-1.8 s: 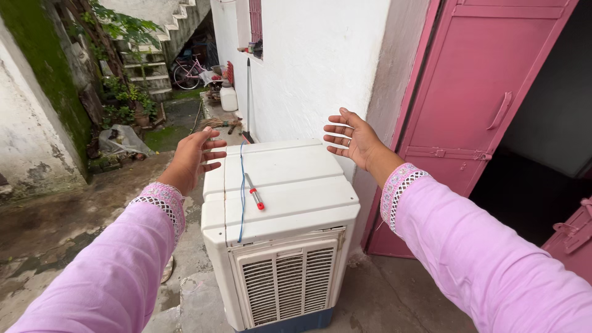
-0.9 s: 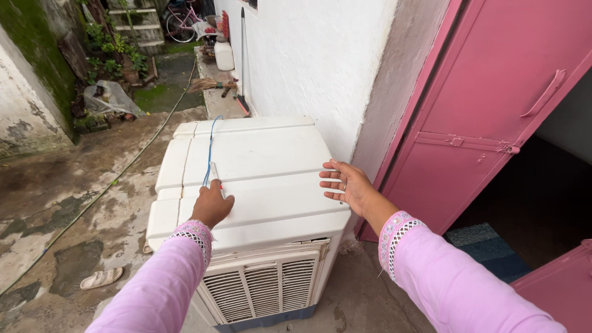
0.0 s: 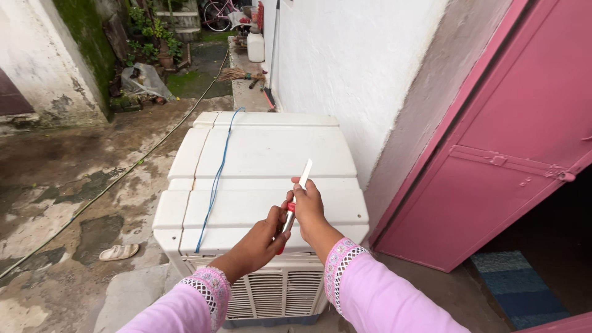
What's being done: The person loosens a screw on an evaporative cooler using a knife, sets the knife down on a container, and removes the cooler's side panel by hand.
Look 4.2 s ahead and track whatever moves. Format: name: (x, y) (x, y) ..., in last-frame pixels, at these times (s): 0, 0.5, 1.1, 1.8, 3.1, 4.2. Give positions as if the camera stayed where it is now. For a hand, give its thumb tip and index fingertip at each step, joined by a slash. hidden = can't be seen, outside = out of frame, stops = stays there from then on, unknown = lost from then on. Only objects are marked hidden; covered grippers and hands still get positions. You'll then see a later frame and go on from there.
knife with red and silver handle: (292, 205) (286, 200) (301, 219) (274, 232) (193, 268) (231, 289)
left hand: (286, 234)/(280, 225) (197, 206)/(198, 187) (216, 212)/(221, 203) (208, 210)/(208, 202) (191, 252)/(188, 254) (186, 258)/(185, 256)
right hand: (296, 183)/(290, 180) (262, 199)/(274, 195) (283, 205)/(296, 208) (263, 209)/(272, 206) (202, 263)/(208, 260) (208, 263)/(208, 262)

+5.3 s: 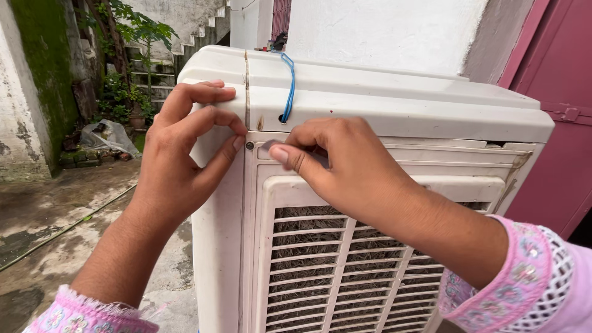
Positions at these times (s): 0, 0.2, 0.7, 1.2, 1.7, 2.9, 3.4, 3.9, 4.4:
knife with red and silver handle: (269, 145) (264, 146) (259, 149) (258, 148) (310, 245) (307, 249) (304, 250) (303, 250) (298, 249)
left hand: (239, 139)/(237, 130) (239, 142)/(239, 135) (241, 147)/(241, 138) (233, 139)/(221, 132) (232, 138)/(217, 139) stops
right hand: (276, 155)/(292, 168) (262, 155)/(277, 163) (259, 158)/(279, 170) (255, 157)/(276, 172) (249, 158)/(264, 187) stops

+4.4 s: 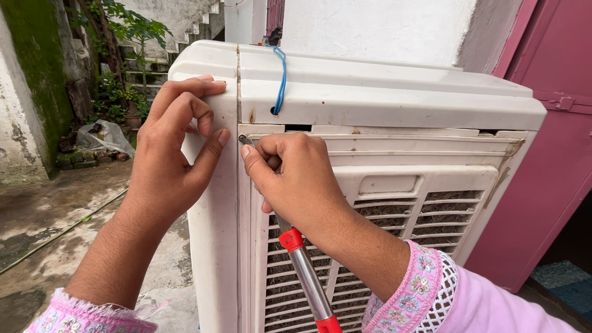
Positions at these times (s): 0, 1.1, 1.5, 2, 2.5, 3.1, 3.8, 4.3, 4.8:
knife with red and silver handle: (291, 240) (291, 239) (317, 204) (348, 161) (378, 119) (416, 83) (347, 68) (328, 64) (301, 48)
left hand: (223, 131)/(203, 134) (224, 130)/(205, 131) (220, 129)/(212, 114) (229, 136)/(228, 123) (243, 68)/(250, 53) (433, 98)/(412, 108) (422, 50)/(392, 70) (399, 29)/(374, 49) outside/(342, 20)
right hand: (244, 149)/(256, 183) (242, 145)/(259, 170) (265, 148)/(266, 148) (253, 145)/(261, 145) (263, 147)/(270, 143) (287, 134)/(290, 128) (287, 132)/(290, 128) (276, 148)/(274, 125) (272, 153)/(297, 130)

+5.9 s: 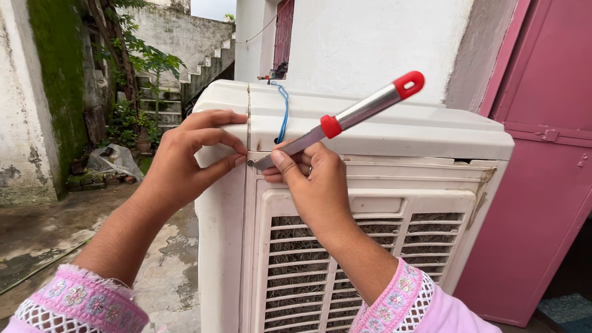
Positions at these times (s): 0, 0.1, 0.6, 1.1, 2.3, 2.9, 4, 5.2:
knife with red and silver handle: (333, 124) (333, 126) (331, 134) (308, 141) (224, 209) (335, 168) (329, 191) (336, 195)
left hand: (241, 160)/(241, 150) (242, 160)/(241, 150) (242, 161)/(239, 153) (241, 162)/(238, 152) (230, 160)/(236, 146) (242, 168)/(245, 161) (246, 163)/(242, 156) (226, 172)/(231, 164)
right hand: (278, 150)/(276, 150) (277, 152)/(277, 152) (272, 157)/(274, 156) (261, 160)/(264, 160) (251, 176)/(242, 178) (282, 170)/(281, 163) (281, 171)/(278, 163) (289, 178)/(284, 175)

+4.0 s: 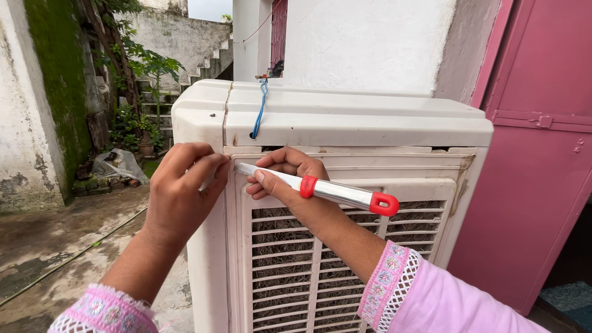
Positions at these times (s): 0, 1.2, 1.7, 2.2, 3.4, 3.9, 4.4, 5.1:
knife with red and silver handle: (311, 187) (319, 190) (314, 193) (313, 186) (316, 170) (315, 174) (285, 178) (273, 144)
left hand: (229, 164)/(225, 157) (212, 174)/(216, 166) (226, 169)/(218, 170) (221, 166)/(218, 162) (228, 166)/(223, 164) (225, 166)/(221, 165) (224, 165)/(219, 164) (219, 147)/(218, 121)
right hand: (263, 170)/(260, 163) (272, 177)/(268, 174) (269, 180)/(265, 175) (261, 175)/(255, 165) (258, 162)/(258, 164) (256, 161)/(258, 162) (240, 161)/(248, 165) (230, 156)/(235, 157)

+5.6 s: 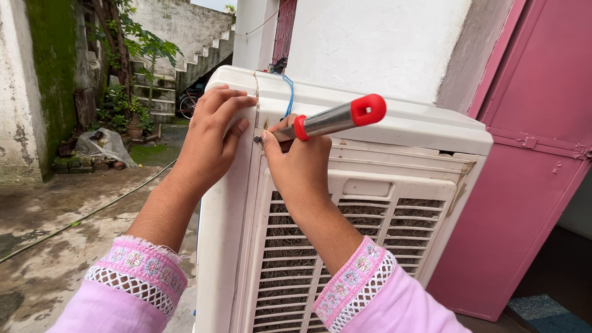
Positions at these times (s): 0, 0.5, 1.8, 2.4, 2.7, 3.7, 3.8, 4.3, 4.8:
knife with red and silver handle: (307, 126) (290, 125) (343, 134) (332, 142) (334, 146) (342, 149) (342, 151) (332, 144) (332, 137)
left hand: (245, 126)/(250, 104) (238, 119)/(250, 102) (253, 147)/(252, 140) (257, 142)/(249, 143) (257, 146)/(252, 141) (257, 148)/(239, 144) (260, 148)/(242, 142) (252, 142)/(250, 139) (249, 144)/(247, 144)
right hand: (265, 135)/(272, 139) (258, 143)/(268, 139) (279, 134)/(283, 134) (275, 142)/(275, 142) (275, 143)/(275, 143) (285, 143)/(284, 145) (285, 144)/(284, 145) (276, 142)/(273, 142) (273, 140)/(273, 140)

